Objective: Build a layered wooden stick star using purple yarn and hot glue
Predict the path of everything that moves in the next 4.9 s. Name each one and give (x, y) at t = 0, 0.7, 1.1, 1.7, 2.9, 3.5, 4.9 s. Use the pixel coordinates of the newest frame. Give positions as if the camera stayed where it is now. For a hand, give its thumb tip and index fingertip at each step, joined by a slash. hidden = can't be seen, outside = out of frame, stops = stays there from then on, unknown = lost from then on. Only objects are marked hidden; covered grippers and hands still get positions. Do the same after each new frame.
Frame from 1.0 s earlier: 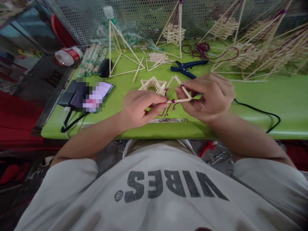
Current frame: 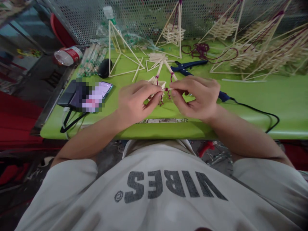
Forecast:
right hand: (172, 94)/(168, 89) (172, 92)/(170, 95) (172, 93)/(171, 96) (173, 92)/(170, 95) (180, 102)/(184, 104) (177, 91)/(180, 92) (174, 91)/(181, 74)

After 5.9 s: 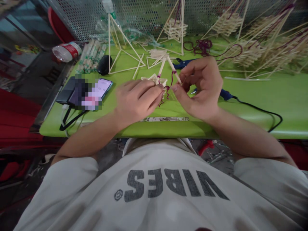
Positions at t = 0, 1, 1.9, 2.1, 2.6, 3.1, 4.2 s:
right hand: (172, 90)/(182, 75) (170, 92)/(178, 79) (169, 94)/(180, 81) (169, 94)/(180, 82) (167, 94)/(178, 82) (169, 94)/(178, 81) (175, 85)/(178, 81)

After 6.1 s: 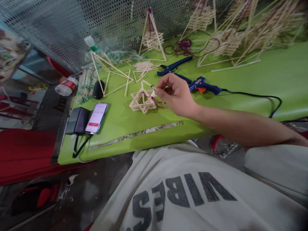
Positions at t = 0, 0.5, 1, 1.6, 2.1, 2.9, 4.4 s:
small wooden stick triangle with purple yarn ties: (149, 90) (147, 92) (149, 89) (147, 99) (146, 102) (146, 100) (144, 100)
right hand: (152, 90)/(160, 89) (151, 92)/(159, 90) (159, 90)/(164, 89) (157, 103)/(154, 101) (154, 109)/(151, 108) (155, 107)/(154, 103) (153, 106)/(153, 100)

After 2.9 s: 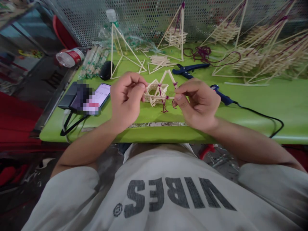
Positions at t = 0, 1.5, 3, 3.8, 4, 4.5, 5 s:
left hand: (146, 81)/(148, 90) (168, 96)/(158, 111) (161, 100)/(146, 113) (163, 103)/(157, 109) stops
right hand: (174, 99)/(175, 94) (175, 96)/(175, 90) (184, 98)/(181, 104) (164, 108)/(170, 102) (164, 109)/(170, 103) (164, 112)/(170, 107) (174, 100)/(171, 101)

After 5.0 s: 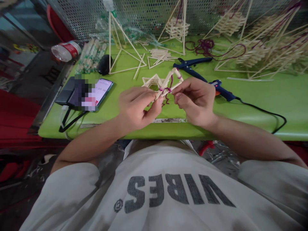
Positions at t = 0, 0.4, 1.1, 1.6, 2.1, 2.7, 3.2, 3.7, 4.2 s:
small wooden stick triangle with purple yarn ties: (170, 85) (166, 79) (170, 83) (170, 83) (171, 85) (174, 88) (174, 88) (168, 81) (170, 83)
left hand: (162, 99)/(159, 104) (160, 96)/(152, 107) (165, 97)/(154, 110) (164, 98)/(155, 108) (166, 100)/(156, 110) (165, 99)/(159, 107) (166, 101)/(157, 109) (162, 97)/(156, 104) (163, 98)/(154, 107)
right hand: (175, 95)/(171, 96) (172, 89)/(179, 86) (171, 99)/(189, 74) (168, 103)/(185, 81) (168, 106)/(185, 76) (171, 109)/(179, 88) (166, 110)/(176, 87) (186, 94)/(184, 97) (171, 101)/(174, 97)

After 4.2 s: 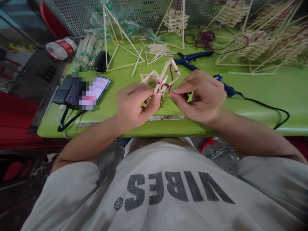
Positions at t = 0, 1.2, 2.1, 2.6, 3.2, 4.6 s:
small wooden stick triangle with purple yarn ties: (168, 79) (170, 84) (164, 74) (166, 79) (163, 76) (160, 73)
left hand: (161, 95)/(152, 104) (161, 99)/(158, 101) (160, 83)/(156, 100) (160, 86)/(159, 99) (156, 81)/(156, 95) (155, 79)/(156, 94)
right hand: (169, 97)/(172, 94) (165, 107)/(183, 90) (176, 97)/(186, 67) (167, 95)/(163, 85) (168, 94)/(171, 66) (172, 94)/(172, 95)

